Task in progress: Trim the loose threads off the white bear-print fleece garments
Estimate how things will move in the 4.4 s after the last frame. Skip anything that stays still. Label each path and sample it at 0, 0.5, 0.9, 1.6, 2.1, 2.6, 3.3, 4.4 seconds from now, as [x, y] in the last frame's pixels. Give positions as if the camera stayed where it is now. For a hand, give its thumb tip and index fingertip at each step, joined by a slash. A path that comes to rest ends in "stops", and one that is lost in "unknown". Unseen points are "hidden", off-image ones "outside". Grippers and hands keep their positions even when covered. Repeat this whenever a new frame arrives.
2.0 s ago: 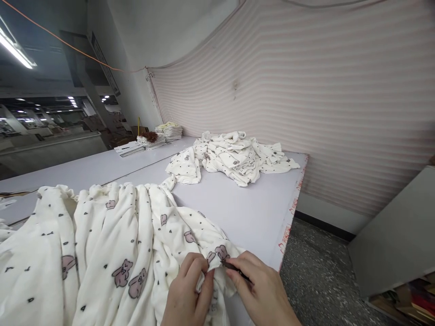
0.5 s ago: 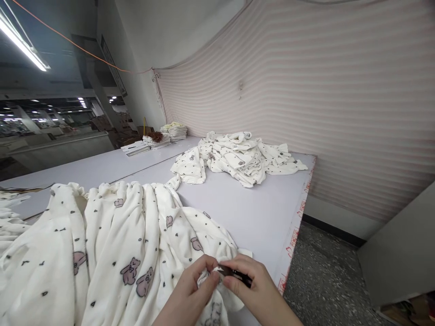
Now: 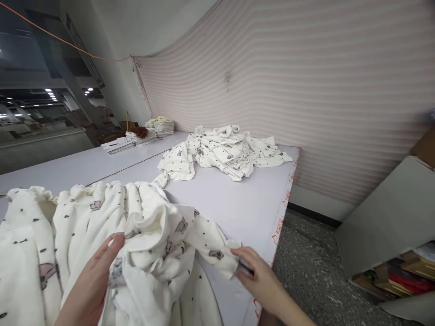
black thread snips: [244, 266] [245, 241] [246, 247] [218, 262] [216, 256] [210, 260] [218, 263] [224, 273]
white bear-print fleece garment: [173, 249] [183, 239] [183, 243] [171, 242] [170, 242] [170, 242] [174, 241] [177, 245]
right hand: [238, 268]/[231, 250] [236, 235]/[239, 249] [237, 251]/[237, 241] [203, 259]/[199, 250] [207, 252]/[206, 255] [207, 262]/[202, 250] [210, 260]/[206, 252] [223, 272]/[216, 271]

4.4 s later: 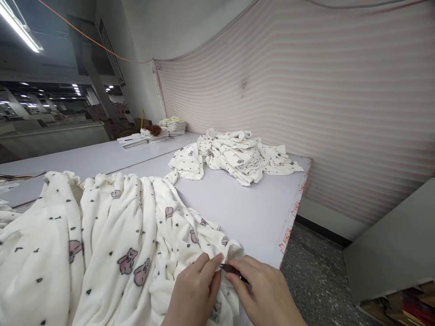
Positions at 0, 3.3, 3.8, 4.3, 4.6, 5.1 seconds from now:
black thread snips: [235, 273] [242, 215] [230, 239] [234, 237] [219, 248] [224, 249]
white bear-print fleece garment: [190, 240] [192, 231] [185, 223] [185, 228] [181, 226] [181, 228]
left hand: [215, 268]/[223, 256] [217, 251]/[214, 234] [204, 228]/[210, 223] [209, 238]/[199, 250] [210, 236]/[210, 238] [209, 238]/[210, 239]
right hand: [234, 272]/[226, 270] [233, 214]/[227, 213] [226, 239]/[222, 228] [235, 235]/[230, 234] [219, 248]/[210, 239] [218, 248]/[214, 238]

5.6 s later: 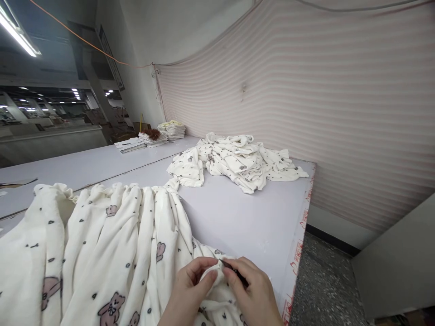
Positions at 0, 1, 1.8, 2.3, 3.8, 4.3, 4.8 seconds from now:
black thread snips: [236, 273] [241, 290] [240, 288] [247, 286] hidden hidden [236, 204]
white bear-print fleece garment: [180, 252] [183, 257] [182, 255] [180, 256] [171, 209] [177, 220] [188, 221]
left hand: [217, 268]/[216, 264] [205, 289]/[212, 298] [205, 291]/[211, 297] [205, 292]/[209, 295] unknown
right hand: [228, 269]/[222, 258] [234, 290]/[225, 282] [236, 285]/[227, 283] [235, 283]/[228, 283] [168, 184]/[169, 182] [229, 212]/[224, 214] [232, 206]/[232, 208]

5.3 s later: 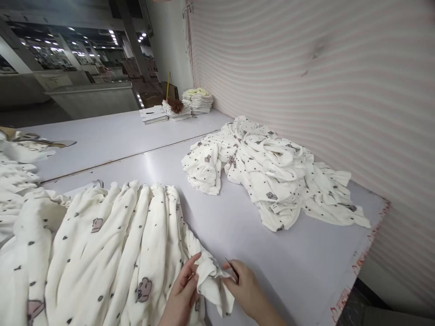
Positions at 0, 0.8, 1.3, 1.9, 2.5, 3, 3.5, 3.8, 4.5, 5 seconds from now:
black thread snips: [232, 271] [227, 272] [218, 278] [218, 275] [220, 284] [220, 283] [221, 282] [222, 281] [221, 264] [212, 263]
left hand: [199, 270]/[202, 264] [191, 282]/[197, 287] [197, 279]/[204, 285] [200, 282]/[208, 286] [197, 282]/[202, 288] [197, 280]/[202, 286] [197, 280]/[202, 287] [197, 280]/[203, 286] [202, 268]/[200, 271] [203, 270]/[203, 270]
right hand: [229, 275]/[227, 267] [222, 275]/[216, 261] [221, 281]/[215, 275] [220, 276]/[215, 270] [216, 287]/[210, 286] [217, 284]/[211, 284] [214, 283]/[210, 286] [216, 283]/[210, 283] [216, 266]/[215, 269] [206, 258]/[205, 267]

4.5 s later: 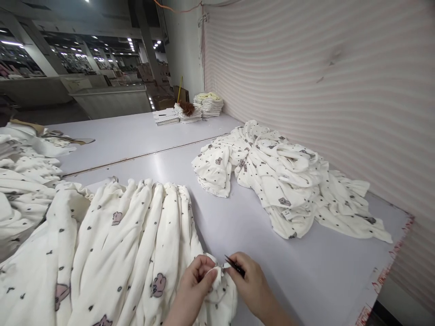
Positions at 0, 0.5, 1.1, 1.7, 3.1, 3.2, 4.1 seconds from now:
black thread snips: [235, 266] [227, 265] [227, 269] [225, 265] [234, 281] [235, 281] [243, 269]
white bear-print fleece garment: [186, 254] [186, 253] [184, 250] [185, 252] [187, 254] [187, 254] [187, 262]
left hand: [217, 268]/[215, 271] [219, 271]/[217, 271] [217, 262]/[215, 266] [215, 263]/[215, 253] [214, 280]/[214, 286] [215, 280]/[215, 286] [223, 274]/[222, 276]
right hand: [231, 268]/[229, 271] [221, 259]/[220, 268] [220, 268]/[215, 269] [227, 268]/[220, 259] [232, 284]/[224, 277] [233, 284]/[224, 277] [229, 275]/[227, 262]

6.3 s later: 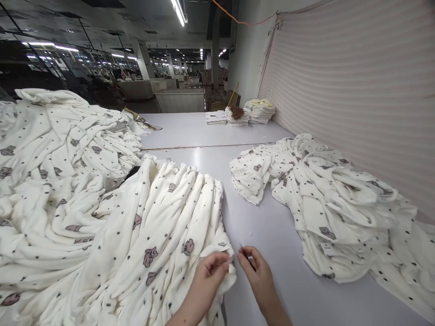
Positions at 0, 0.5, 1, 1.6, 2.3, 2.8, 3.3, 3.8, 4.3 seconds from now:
black thread snips: [249, 260] [222, 312] [229, 315] hidden hidden hidden hidden hidden outside
white bear-print fleece garment: [207, 237] [207, 276] [207, 276] [219, 292] [223, 271] [197, 295] [201, 313] stops
bunch of white bear-print fleece garments: [161, 234] [154, 254] [143, 257] [130, 261] [130, 245] [124, 250] [117, 268] [112, 284] [108, 271]
left hand: [229, 270]/[233, 265] [155, 319]/[163, 292] unknown
right hand: [239, 255]/[238, 255] [221, 305]/[221, 295] [225, 286]/[223, 274] [212, 312]/[207, 304] [217, 313]/[208, 309] outside outside outside outside

